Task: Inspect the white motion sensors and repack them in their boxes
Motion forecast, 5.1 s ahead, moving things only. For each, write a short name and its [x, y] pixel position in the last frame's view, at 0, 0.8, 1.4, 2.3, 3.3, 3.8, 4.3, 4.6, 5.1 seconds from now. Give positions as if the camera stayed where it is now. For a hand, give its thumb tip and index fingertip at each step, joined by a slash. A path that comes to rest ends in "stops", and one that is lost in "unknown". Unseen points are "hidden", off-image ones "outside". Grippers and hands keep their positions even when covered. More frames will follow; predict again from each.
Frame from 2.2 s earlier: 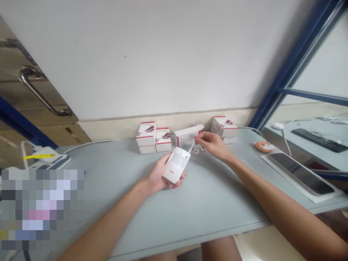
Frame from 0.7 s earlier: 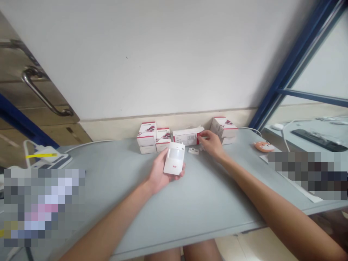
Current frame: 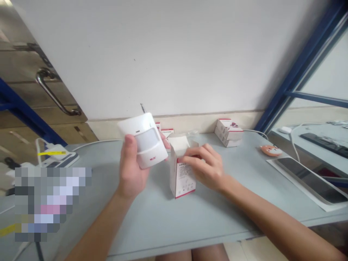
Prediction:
white motion sensor: [144, 141] [166, 152] [162, 151] [176, 161] [178, 161] [180, 163] [182, 156] [186, 154] [188, 155]
red and white sensor box: [183, 170] [187, 163] [194, 141] stops
clear plastic bag: [194, 137] [194, 137] [191, 137] [187, 137] [186, 135] [185, 136] [185, 146] [187, 147] [188, 152]
left hand: [127, 132]/[157, 131] [163, 147]/[169, 143] [158, 142]/[164, 141] [172, 148]/[182, 155] [174, 148]/[173, 144] [179, 150]/[174, 150] [185, 159]/[177, 153] [183, 157]/[181, 147] [185, 166]/[184, 156]
right hand: [192, 158]/[179, 162] [191, 147]/[189, 145] [209, 135]/[209, 134] [203, 132]/[200, 132] [202, 133]/[199, 134] [199, 132]/[201, 127] [188, 154]/[183, 153] [189, 161]/[188, 158] [190, 166]/[188, 163]

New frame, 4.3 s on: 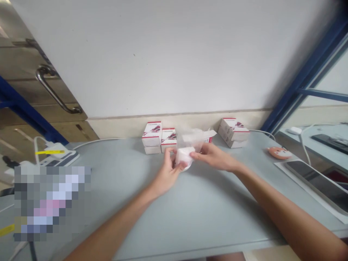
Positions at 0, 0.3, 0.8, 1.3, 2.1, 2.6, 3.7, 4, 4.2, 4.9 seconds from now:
white motion sensor: [184, 157] [188, 155] [190, 157] [189, 152] [190, 149] [187, 149] [164, 144] [171, 149] [171, 149] [176, 148]
clear plastic bag: [188, 148] [189, 149] [190, 154] [190, 149] [192, 145] [187, 146] [165, 145] [171, 149] [172, 149] [174, 147]
left hand: [187, 161]/[179, 154] [185, 159]/[183, 148] [187, 168]/[186, 157] [185, 160]/[180, 153] [183, 158]/[182, 146] [184, 160]/[176, 150] [163, 139]/[168, 138] [169, 143]/[174, 141] [171, 145]/[174, 141] [176, 148]/[176, 140]
right hand: [191, 155]/[185, 154] [191, 163]/[190, 159] [192, 168]/[190, 165] [193, 154]/[186, 160] [194, 151]/[188, 156] [188, 155]/[184, 148] [185, 157]/[185, 157] [186, 151]/[189, 149] [189, 145]/[191, 150] [188, 147]/[193, 151]

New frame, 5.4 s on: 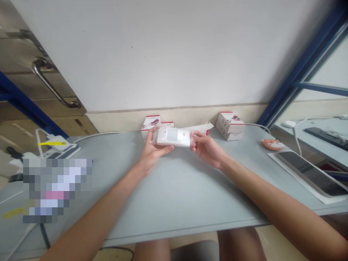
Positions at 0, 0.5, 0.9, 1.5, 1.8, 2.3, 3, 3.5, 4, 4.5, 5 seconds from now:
white motion sensor: [173, 137] [174, 137] [176, 141] [177, 144] [178, 138] [170, 146] [179, 140] [233, 105] [198, 121] [190, 121] [190, 125]
red and white sensor box: [198, 131] [198, 131] [198, 131] [198, 131] [198, 131] [198, 131] [198, 131] [199, 133] [181, 144] [181, 146] [182, 147]
clear plastic bag: [173, 137] [174, 137] [176, 141] [177, 144] [177, 138] [170, 146] [180, 137] [235, 103] [199, 118] [191, 117] [191, 121]
left hand: [175, 146]/[162, 129] [176, 144]/[161, 129] [177, 146]/[166, 142] [167, 136]/[178, 135] [170, 145]/[176, 143] [162, 131]/[170, 141] [162, 131]/[178, 140] [202, 134]/[200, 124] [179, 141]/[178, 131] [177, 142]/[176, 134] [178, 142]/[177, 136]
right hand: [190, 137]/[194, 136] [190, 135]/[193, 139] [190, 136]/[194, 139] [190, 135]/[193, 138] [192, 135]/[196, 130] [184, 149]/[182, 141] [179, 159]/[176, 137] [220, 116]/[241, 97] [196, 138]/[199, 113] [198, 134]/[192, 118] [196, 132]/[200, 115]

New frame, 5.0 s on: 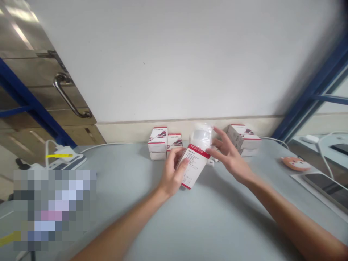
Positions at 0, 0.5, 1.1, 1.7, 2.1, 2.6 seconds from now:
red and white sensor box: [192, 165] [195, 165] [196, 167] [198, 167] [198, 166] [199, 169]
left hand: [188, 159]/[186, 151] [192, 166]/[187, 144] [195, 172]/[196, 157] [196, 173]/[195, 157] [195, 169]/[187, 144] [191, 156]/[184, 146]
right hand: [208, 148]/[211, 129] [208, 154]/[203, 152] [205, 155]/[197, 156] [205, 153]/[201, 140] [204, 152]/[199, 140] [206, 162]/[207, 163]

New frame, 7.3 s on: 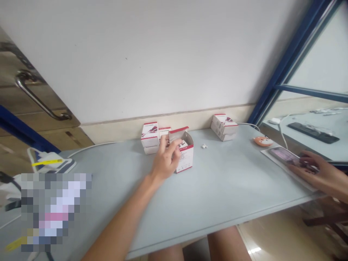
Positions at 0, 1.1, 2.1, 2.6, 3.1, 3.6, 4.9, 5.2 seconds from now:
red and white sensor box: [183, 154] [183, 153] [182, 154] [184, 153] [184, 153] [183, 154] [166, 130] [166, 130]
left hand: [176, 148]/[182, 144] [179, 151]/[176, 137] [182, 151]/[176, 139] [180, 148]/[176, 134] [181, 152]/[176, 142] [179, 152]/[181, 142] [140, 135]/[143, 133] [154, 139]/[148, 130]

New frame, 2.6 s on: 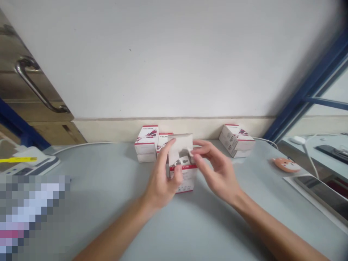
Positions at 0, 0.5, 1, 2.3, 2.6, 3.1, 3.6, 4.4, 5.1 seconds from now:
red and white sensor box: [183, 173] [184, 173] [182, 174] [165, 136] stops
red and white sensor box: [238, 137] [238, 137] [238, 137] [238, 137] [235, 134] [179, 153] [191, 166] [197, 172] [189, 173]
left hand: [179, 164]/[176, 145] [180, 169]/[174, 156] [178, 169]/[182, 156] [135, 139]/[140, 137] [149, 146]/[144, 134] [181, 160]/[175, 150] [190, 176]/[184, 160] [193, 183]/[197, 171] [192, 179]/[185, 168]
right hand: [196, 157]/[193, 156] [195, 161]/[190, 161] [193, 165]/[192, 165] [198, 141]/[195, 130] [234, 134]/[242, 130] [194, 155]/[182, 152] [199, 159]/[195, 157] [211, 149]/[210, 168] [203, 164]/[194, 160]

